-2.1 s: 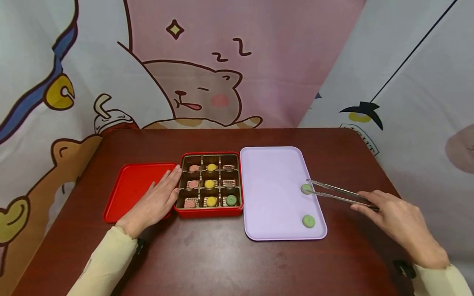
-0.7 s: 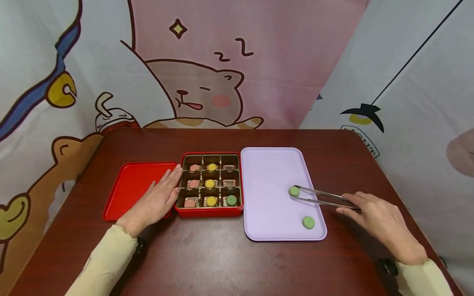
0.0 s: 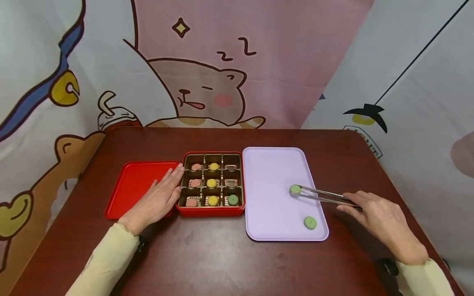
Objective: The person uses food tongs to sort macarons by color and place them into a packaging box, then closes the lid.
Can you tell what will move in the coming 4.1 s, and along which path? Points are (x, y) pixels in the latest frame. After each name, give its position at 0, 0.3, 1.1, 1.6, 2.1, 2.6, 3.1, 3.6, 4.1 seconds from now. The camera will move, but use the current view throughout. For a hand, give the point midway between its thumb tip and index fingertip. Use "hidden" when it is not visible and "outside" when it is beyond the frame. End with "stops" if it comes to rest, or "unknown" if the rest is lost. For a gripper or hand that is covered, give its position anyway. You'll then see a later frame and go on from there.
metal food tongs: (335, 198) (329, 192) (301, 182) (287, 179) (276, 176) (270, 174) (268, 174) (282, 173) (314, 184)
green macaron: (295, 189) (289, 184) (264, 177) (249, 178) (239, 177) (233, 178) (230, 182) stops
right hand: (348, 205) (343, 199) (316, 188) (300, 183) (288, 180) (281, 178) (279, 176) (295, 177) (331, 190)

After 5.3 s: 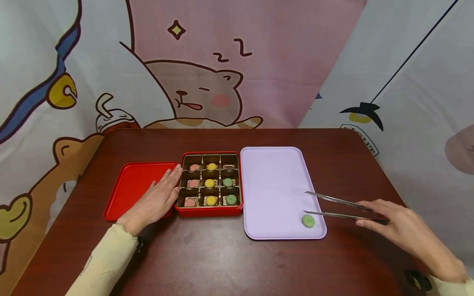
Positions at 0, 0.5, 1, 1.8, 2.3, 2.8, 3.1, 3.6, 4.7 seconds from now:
metal food tongs: (350, 210) (352, 220) (349, 216) (349, 212) (349, 210) (341, 202) (334, 196) (319, 185) (292, 167)
green macaron: (308, 221) (308, 221) (307, 215) (307, 207) (306, 204) (299, 195) (293, 189) (279, 180) (254, 162)
right hand: (364, 216) (365, 226) (362, 221) (365, 218) (365, 216) (357, 208) (350, 202) (335, 192) (308, 173)

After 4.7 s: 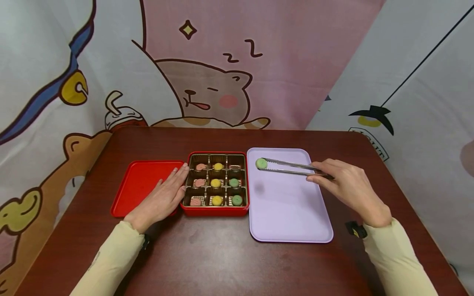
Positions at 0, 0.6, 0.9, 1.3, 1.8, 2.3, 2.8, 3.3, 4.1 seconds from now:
metal food tongs: (300, 169) (286, 163) (280, 162) (276, 161) (273, 162) (273, 162) (285, 161) (314, 166) (347, 187)
green macaron: (261, 164) (249, 158) (243, 158) (240, 159) (238, 161) (236, 168) stops
right hand: (316, 176) (302, 170) (295, 167) (289, 166) (284, 166) (283, 167) (298, 167) (329, 176) (358, 195)

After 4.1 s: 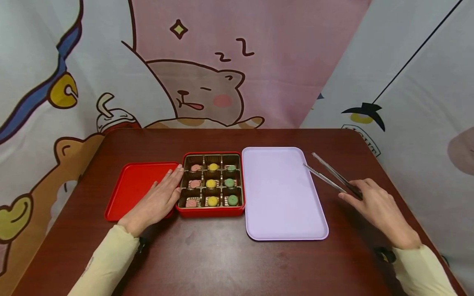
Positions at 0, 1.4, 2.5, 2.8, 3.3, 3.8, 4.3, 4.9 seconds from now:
metal food tongs: (341, 183) (355, 197) (364, 200) stops
right hand: (352, 191) (365, 201) (321, 186) (295, 191) (263, 200) (249, 207) (248, 209) unknown

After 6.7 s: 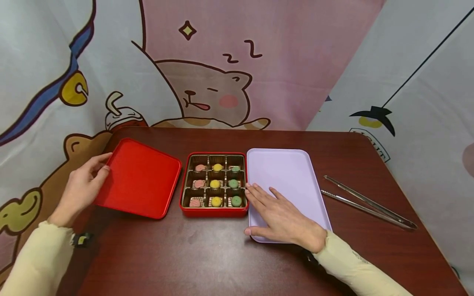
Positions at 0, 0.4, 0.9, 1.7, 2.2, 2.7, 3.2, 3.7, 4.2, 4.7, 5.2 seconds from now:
red square box lid: (139, 178) (138, 167) (154, 146) (206, 132) (213, 131) (216, 128) (218, 128) (216, 133) (216, 150) (218, 164) (217, 174)
left hand: (112, 160) (106, 149) (119, 130) (173, 117) (180, 118) (183, 128) (181, 136) (176, 137) (179, 147) (188, 160) (190, 170)

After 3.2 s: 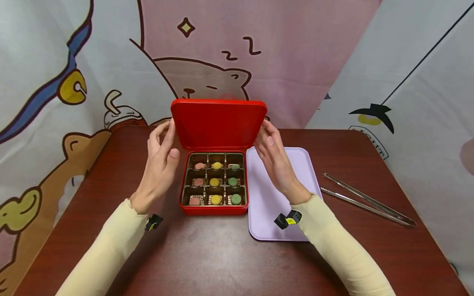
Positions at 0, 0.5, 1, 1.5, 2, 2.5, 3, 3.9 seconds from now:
red square box lid: (218, 125) (216, 131) (216, 148) (218, 162) (217, 172) (215, 175) stops
left hand: (181, 134) (176, 134) (178, 144) (188, 158) (189, 168) (190, 168) (192, 167) (199, 175)
right hand: (269, 127) (270, 131) (266, 137) (264, 146) (261, 155) (258, 156) unknown

